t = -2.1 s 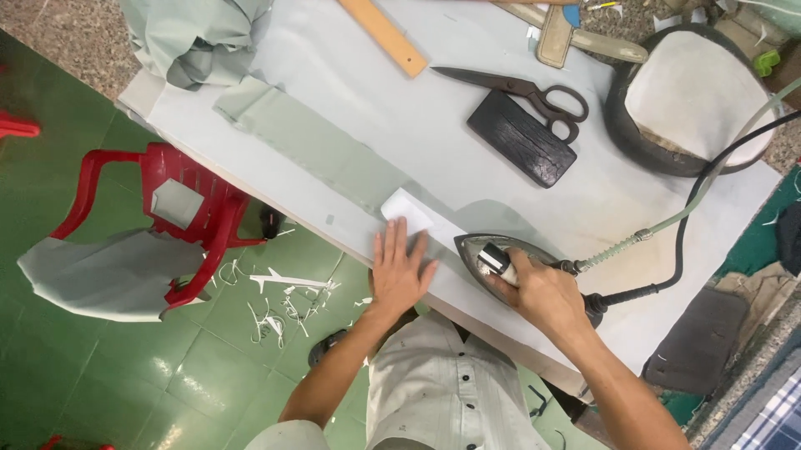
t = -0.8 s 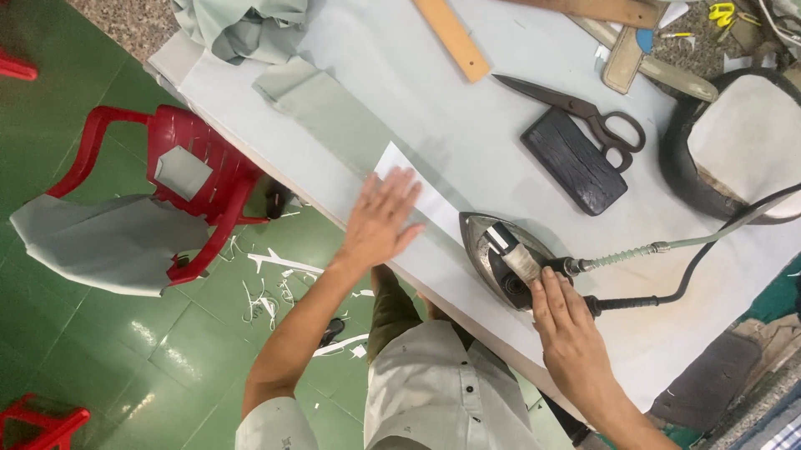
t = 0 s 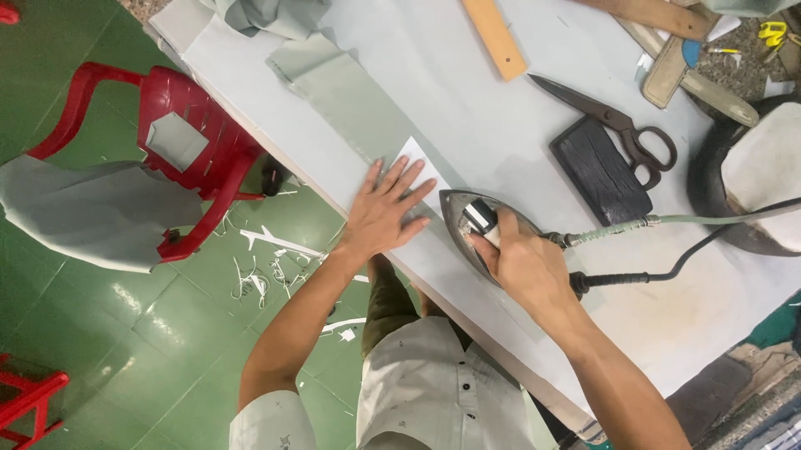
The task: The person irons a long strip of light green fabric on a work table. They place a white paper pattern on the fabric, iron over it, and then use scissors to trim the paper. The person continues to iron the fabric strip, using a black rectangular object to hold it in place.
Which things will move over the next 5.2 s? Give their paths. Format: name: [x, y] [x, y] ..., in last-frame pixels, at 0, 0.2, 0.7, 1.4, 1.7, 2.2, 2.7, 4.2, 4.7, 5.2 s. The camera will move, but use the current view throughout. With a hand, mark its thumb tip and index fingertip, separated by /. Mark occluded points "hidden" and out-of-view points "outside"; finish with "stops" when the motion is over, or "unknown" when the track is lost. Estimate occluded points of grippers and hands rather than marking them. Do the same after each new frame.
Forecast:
steam iron: [493, 235] [485, 227] [485, 229] [484, 230] [462, 210] [434, 177] [445, 189] [427, 177] [416, 168] [409, 172]
black rectangular block: [601, 174] [601, 174] [601, 174] [601, 174] [601, 174] [601, 174] [608, 221] [530, 292] [530, 296] [506, 267]
left hand: [429, 221]/[435, 183] [414, 200]/[411, 160] [401, 202]/[400, 166] [403, 201]/[400, 166] [401, 200]/[398, 162] [483, 303]/[488, 276] [610, 263]/[605, 220] [521, 307]/[516, 265] [518, 301]/[514, 265] [538, 297]/[535, 283]
right hand: [472, 242]/[501, 219] [464, 230]/[495, 213] [467, 229]/[493, 206] [465, 229]/[498, 223] [445, 204]/[477, 198] [414, 174]/[439, 158] [421, 176]/[440, 148] [398, 162]/[431, 152] [386, 147]/[420, 138] [388, 155]/[423, 146]

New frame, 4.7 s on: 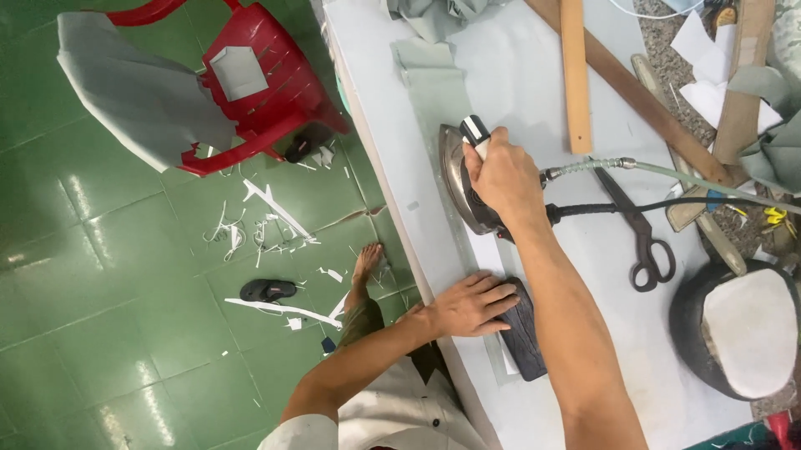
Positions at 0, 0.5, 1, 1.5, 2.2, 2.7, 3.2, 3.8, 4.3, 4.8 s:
steam iron: [479, 177] [476, 176] [479, 176] [488, 223] [555, 382] [546, 347] [488, 185] [465, 176] [465, 175] [477, 162]
black rectangular block: [522, 329] [497, 304] [411, 254] [404, 156] [496, 259] [444, 104] [445, 90] [441, 78] [445, 69] [445, 69]
left hand: [513, 328]/[520, 296] [515, 341]/[517, 328] [383, 278]/[411, 245] [397, 185]/[403, 142] [468, 262]/[507, 265] [440, 138]/[451, 93] [442, 122]/[443, 76] [431, 110]/[449, 78] [431, 105]/[453, 66] [432, 109]/[456, 66]
right hand: [465, 148]/[494, 155] [466, 154]/[496, 161] [466, 154]/[497, 160] [479, 192]/[499, 206] [533, 371]/[559, 370] [521, 341]/[547, 332] [492, 158]/[515, 158] [488, 147]/[500, 172] [483, 142]/[489, 175] [499, 135]/[499, 166]

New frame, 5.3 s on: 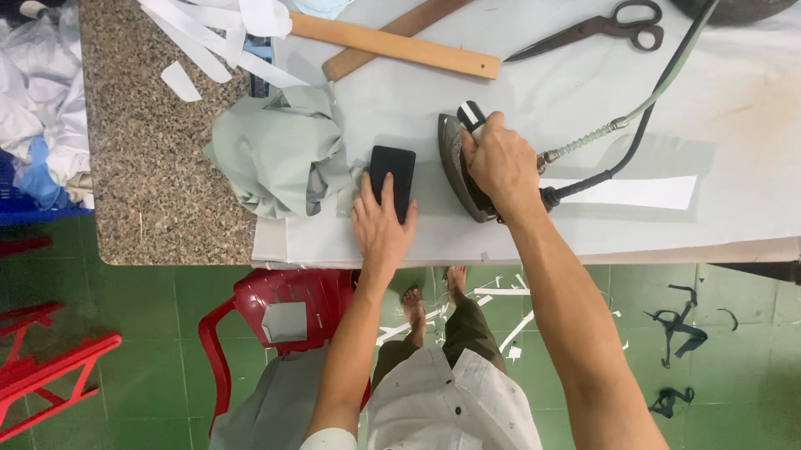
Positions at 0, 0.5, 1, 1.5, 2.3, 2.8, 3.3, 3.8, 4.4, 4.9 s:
steam iron: [478, 166] [485, 200] [482, 199] [477, 179] [480, 193] [483, 206] [478, 182] [485, 180] [485, 180] [478, 179]
right hand: [464, 135]/[491, 141] [472, 169]/[495, 174] [470, 171]/[494, 176] [466, 149]/[492, 153] [468, 161]/[492, 167] [469, 176]/[494, 184] [464, 150]/[490, 158] stops

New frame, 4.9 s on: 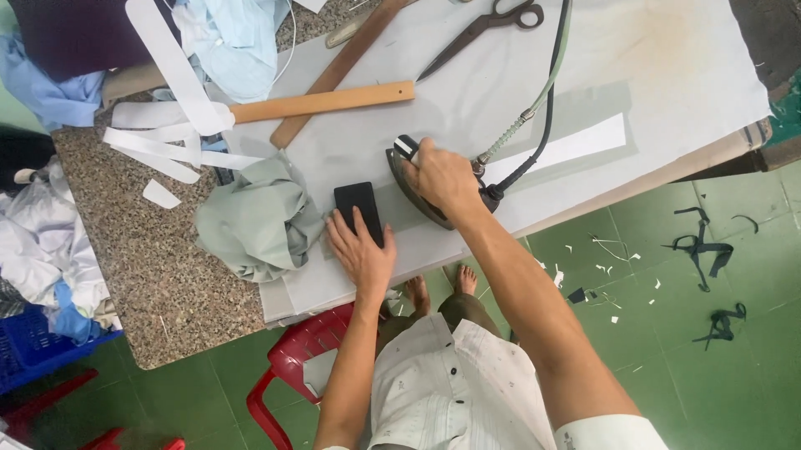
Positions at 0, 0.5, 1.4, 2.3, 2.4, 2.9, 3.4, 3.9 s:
steam iron: [428, 185] [425, 185] [428, 184] [572, 140] [585, 135] [594, 127] [590, 127] [577, 141]
black rectangular block: [359, 216] [358, 217] [358, 217] [443, 186] [458, 185] [416, 192] [407, 193] [383, 203]
left hand: [386, 228]/[354, 209] [385, 229]/[353, 208] [384, 226]/[353, 207] [454, 206]/[460, 163] [467, 204]/[473, 160] [423, 211]/[422, 166] [414, 209]/[412, 164] [404, 208]/[378, 186]
right hand: [407, 167]/[428, 163] [404, 168]/[429, 164] [402, 168]/[430, 163] [555, 163]/[564, 140] [571, 159]/[577, 135] [579, 154]/[585, 130] [580, 154]/[581, 130] [569, 161]/[564, 130]

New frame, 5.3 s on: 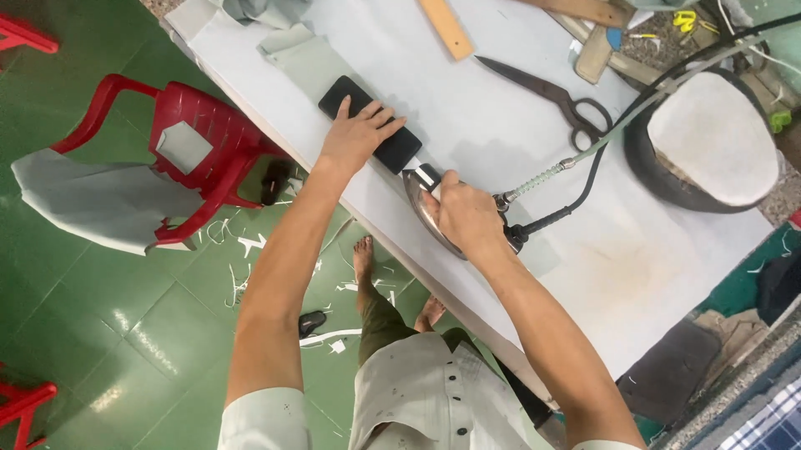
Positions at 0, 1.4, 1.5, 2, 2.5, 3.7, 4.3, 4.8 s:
steam iron: [448, 212] [476, 229] [462, 217] [431, 185] [428, 184] [384, 144] [359, 124] [356, 126]
black rectangular block: [370, 124] [363, 113] [355, 107] [317, 77] [306, 57] [304, 58] [313, 54] [313, 56]
left hand: [360, 153]/[401, 120] [350, 136]/[391, 109] [343, 130]/[383, 103] [310, 104]/[342, 68] [327, 78]/[309, 35] [321, 80]/[309, 37] [320, 79]/[314, 39] [308, 64]/[314, 41]
right hand: [426, 197]/[450, 200] [458, 224]/[485, 225] [445, 210]/[471, 211] [413, 179]/[441, 177] [410, 177]/[438, 169] [366, 122]/[396, 137] [357, 92]/[371, 115] [350, 90]/[371, 115]

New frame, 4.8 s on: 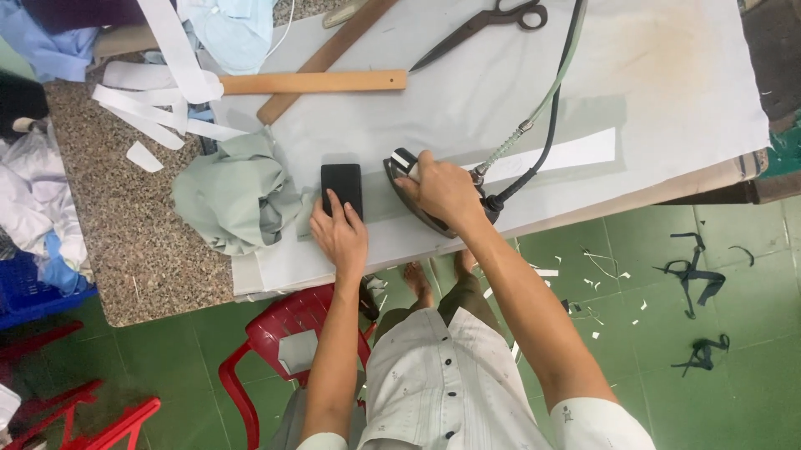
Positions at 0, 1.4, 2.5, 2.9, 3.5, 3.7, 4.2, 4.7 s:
steam iron: [428, 195] [520, 166] [574, 153] [604, 140] [630, 130] stops
black rectangular block: [342, 198] [393, 197] [443, 183] stops
left hand: [346, 205]/[331, 190] [407, 216]/[409, 171] [449, 207]/[459, 159] stops
right hand: [401, 182]/[425, 179] [498, 190]/[506, 168] [556, 175]/[541, 145] [583, 158]/[584, 139] [662, 151]/[648, 121] [689, 137]/[660, 120] [618, 147]/[606, 123] [610, 146]/[620, 130]

